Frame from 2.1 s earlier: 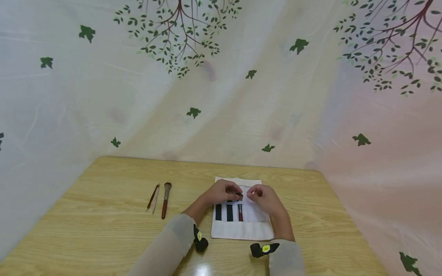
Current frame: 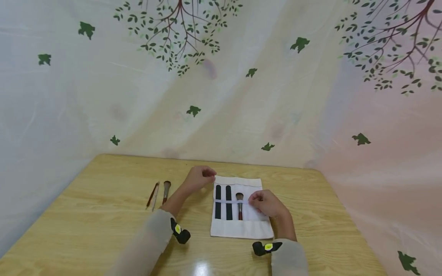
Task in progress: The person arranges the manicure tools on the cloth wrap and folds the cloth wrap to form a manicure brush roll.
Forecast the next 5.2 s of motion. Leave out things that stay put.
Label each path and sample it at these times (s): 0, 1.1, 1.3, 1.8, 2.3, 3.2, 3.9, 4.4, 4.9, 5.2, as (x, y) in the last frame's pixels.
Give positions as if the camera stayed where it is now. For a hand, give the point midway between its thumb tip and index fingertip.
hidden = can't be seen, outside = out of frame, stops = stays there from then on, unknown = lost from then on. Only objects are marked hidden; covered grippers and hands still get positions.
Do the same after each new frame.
red-handled fluffy brush: (166, 196) (167, 200) (170, 200) (176, 199) (193, 190) (229, 182) (244, 182) (244, 183) (245, 185) (246, 189)
left hand: (216, 176) (173, 191) (176, 191) (183, 191) (199, 183) (231, 174) (243, 173) (244, 175) stops

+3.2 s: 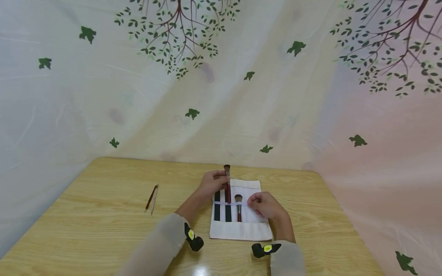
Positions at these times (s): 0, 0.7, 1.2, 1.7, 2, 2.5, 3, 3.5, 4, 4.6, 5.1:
red-handled fluffy brush: (228, 183) (242, 183) (243, 185) (243, 187) (244, 190) (244, 194) (245, 198) (246, 202) (246, 207) stops
left hand: (229, 175) (241, 175) (243, 176) (244, 176) (245, 178) (245, 182) (248, 188) (248, 188) (248, 192) stops

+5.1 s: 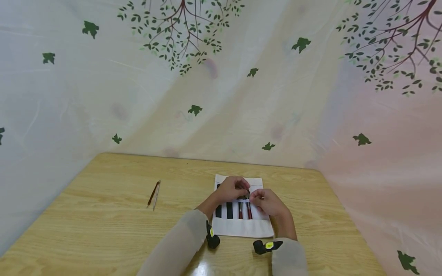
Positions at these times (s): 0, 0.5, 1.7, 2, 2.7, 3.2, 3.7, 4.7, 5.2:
thin silver manicure tool: hidden hidden hidden hidden hidden (154, 201) (156, 197) (173, 193) (176, 195)
left hand: (249, 190) (250, 190) (249, 186) (239, 182) (184, 180) (159, 186) (162, 191) (174, 194) (176, 196)

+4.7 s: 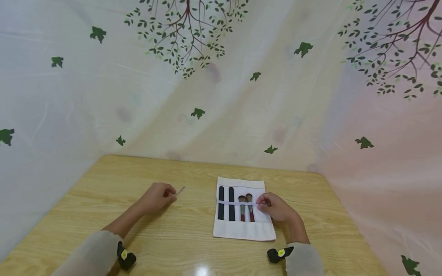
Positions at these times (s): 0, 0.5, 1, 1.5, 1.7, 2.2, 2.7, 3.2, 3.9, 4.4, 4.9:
thin silver manicure tool: (175, 195) (178, 197) (188, 187) (217, 176) (225, 174) (239, 176) (251, 185) (254, 188) (255, 193) (256, 198) (257, 202)
left hand: (177, 196) (179, 198) (193, 187) (220, 176) (227, 172) (240, 172) (252, 177) (256, 183) (256, 183) (256, 186) (257, 190)

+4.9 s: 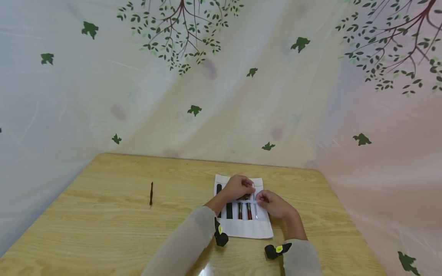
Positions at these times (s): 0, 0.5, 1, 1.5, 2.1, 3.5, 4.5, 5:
left hand: (255, 188) (255, 188) (256, 191) (255, 194) (255, 192) (184, 178) (157, 185) (162, 181)

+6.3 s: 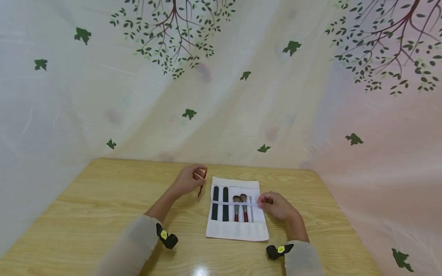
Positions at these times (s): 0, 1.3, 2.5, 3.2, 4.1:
thin red-brown nail brush: (202, 182) (250, 186) (253, 188) (253, 188) (255, 193)
left hand: (207, 176) (252, 177) (254, 177) (254, 176) (256, 183)

